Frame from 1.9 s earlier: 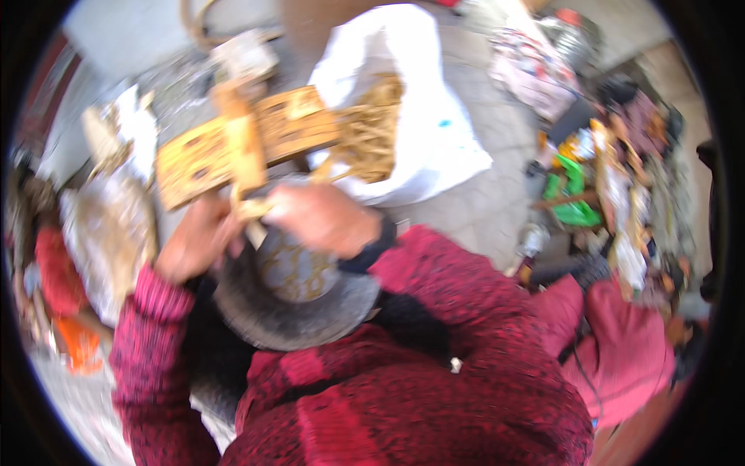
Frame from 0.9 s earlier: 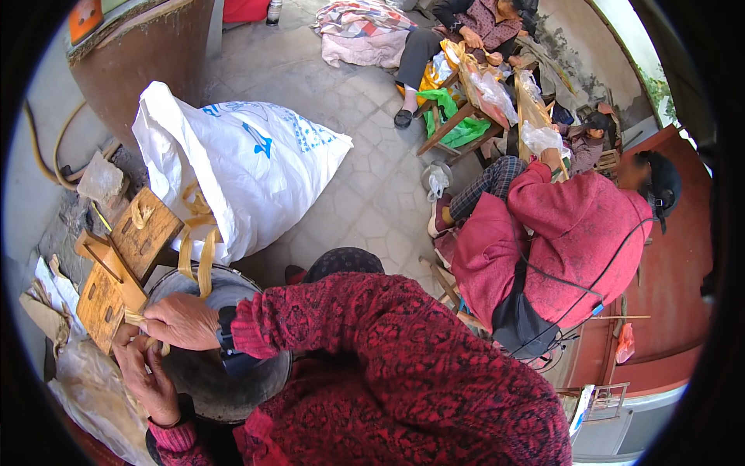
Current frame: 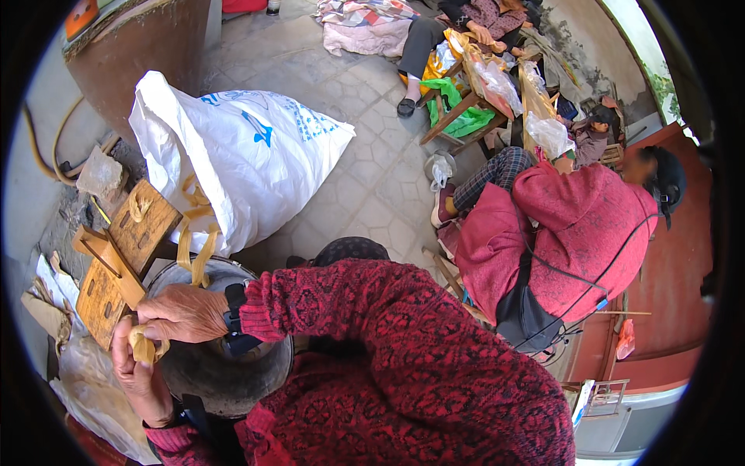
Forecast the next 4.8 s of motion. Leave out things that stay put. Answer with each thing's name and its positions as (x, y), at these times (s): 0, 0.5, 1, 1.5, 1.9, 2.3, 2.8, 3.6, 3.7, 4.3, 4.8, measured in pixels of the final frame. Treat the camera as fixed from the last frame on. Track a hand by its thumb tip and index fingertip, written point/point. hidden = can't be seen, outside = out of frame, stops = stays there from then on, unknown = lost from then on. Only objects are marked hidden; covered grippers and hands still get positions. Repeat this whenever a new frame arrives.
long tan tofu skin strip: (147, 343) (149, 343) (148, 331) (150, 324) (151, 329) (156, 330) (152, 331) (145, 337) (147, 336) (155, 322) (105, 252)
left hand: (138, 353)/(129, 317) (128, 342)/(134, 303) (100, 350)/(116, 332) (133, 329)/(138, 325) (134, 331)/(137, 333) (143, 327)/(146, 333) (145, 330)/(143, 334) (107, 342)/(112, 339) (110, 341)/(113, 338) (127, 329)/(129, 330) (86, 270)/(90, 269)
right hand: (149, 339)/(154, 327) (148, 340)/(140, 315) (151, 323)/(160, 304) (163, 322)/(169, 306) (165, 327)/(166, 315) (166, 331)/(166, 323) (163, 331)/(170, 323) (164, 327)/(175, 325) (166, 324)/(176, 325) (171, 311)/(182, 309) (115, 236)/(130, 232)

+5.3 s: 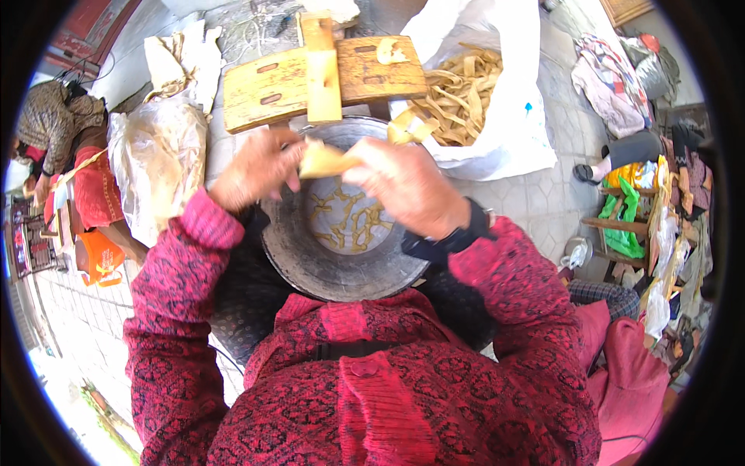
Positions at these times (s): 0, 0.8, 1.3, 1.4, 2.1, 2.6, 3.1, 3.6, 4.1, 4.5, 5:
long tan tofu skin strip: (328, 162) (357, 165) (346, 171) (342, 166) (341, 157) (343, 181) (351, 146) (349, 151) (349, 155) (336, 110) (374, 97)
left hand: (321, 141)/(314, 160) (355, 166)/(361, 180) (339, 163)/(337, 156) (340, 159)/(335, 150) (357, 165)/(351, 109) (312, 132)/(363, 131) (284, 114)/(335, 123) (324, 139)/(328, 145) (323, 138)/(323, 138) (291, 87)/(295, 92) (290, 69)/(285, 83)
right hand: (351, 179)/(358, 172) (367, 140)/(362, 143) (347, 160)/(353, 166) (345, 154)/(349, 153) (358, 146)/(354, 149) (357, 157)/(364, 117) (359, 157)/(377, 151) (360, 160)/(375, 154) (364, 161)/(368, 166) (373, 113)/(385, 122) (382, 96)/(391, 103)

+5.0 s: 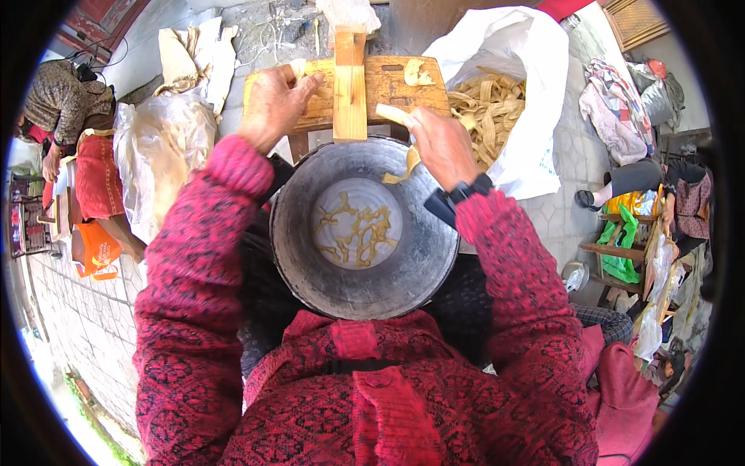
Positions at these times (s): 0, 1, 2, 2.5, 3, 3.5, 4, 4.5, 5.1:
long tan tofu skin strip: (398, 118) (387, 179) (368, 173) (363, 175) (366, 169) (369, 178) (349, 181) (369, 176) (363, 207)
left hand: (316, 81)/(309, 94) (379, 173)/(379, 205) (356, 175)/(347, 160) (345, 182)/(358, 147) (353, 169)/(367, 140) (289, 136)/(328, 141) (324, 159)/(331, 167) (318, 158)/(315, 163) (340, 153)/(353, 144)
right hand: (406, 118)/(413, 126) (391, 169)/(386, 164) (359, 189)/(371, 159) (379, 174)/(381, 160) (355, 181)/(366, 157) (358, 198)/(374, 176) (353, 201)/(375, 189) (394, 200)/(410, 191) (392, 213)/(403, 208)

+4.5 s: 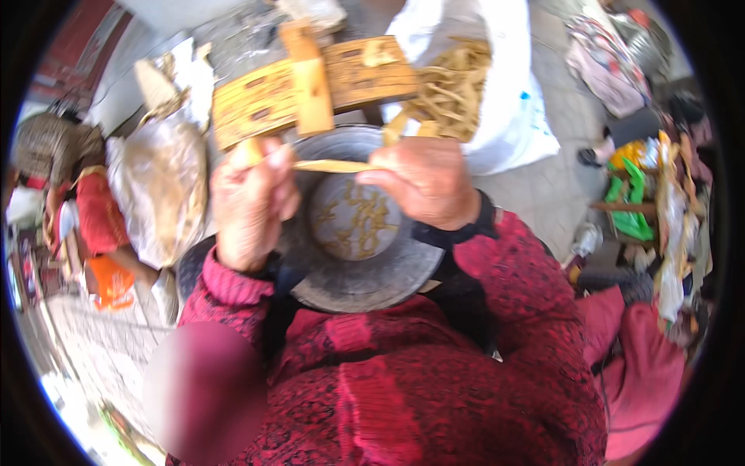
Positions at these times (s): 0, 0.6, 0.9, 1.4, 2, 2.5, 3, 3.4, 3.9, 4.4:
long tan tofu skin strip: (332, 167) (340, 198) (338, 208) (344, 173) (334, 152) (338, 161) (345, 161) (354, 164) (361, 171) (356, 167)
left hand: (278, 159)/(276, 164) (298, 149)/(316, 138) (335, 174)/(352, 199) (338, 185)/(361, 169) (328, 150)/(327, 148) (332, 151)/(338, 154) (351, 169)/(350, 169) (356, 176)/(358, 173) (351, 183)/(347, 168) (345, 175)/(349, 169)
right hand: (364, 186)/(378, 174) (371, 200)/(380, 193) (372, 196)/(356, 183) (354, 174)/(329, 150) (344, 167)/(347, 163) (341, 188)/(339, 177) (360, 173)/(350, 162) (361, 179)/(366, 172) (359, 179)/(364, 169) (359, 178)/(362, 167)

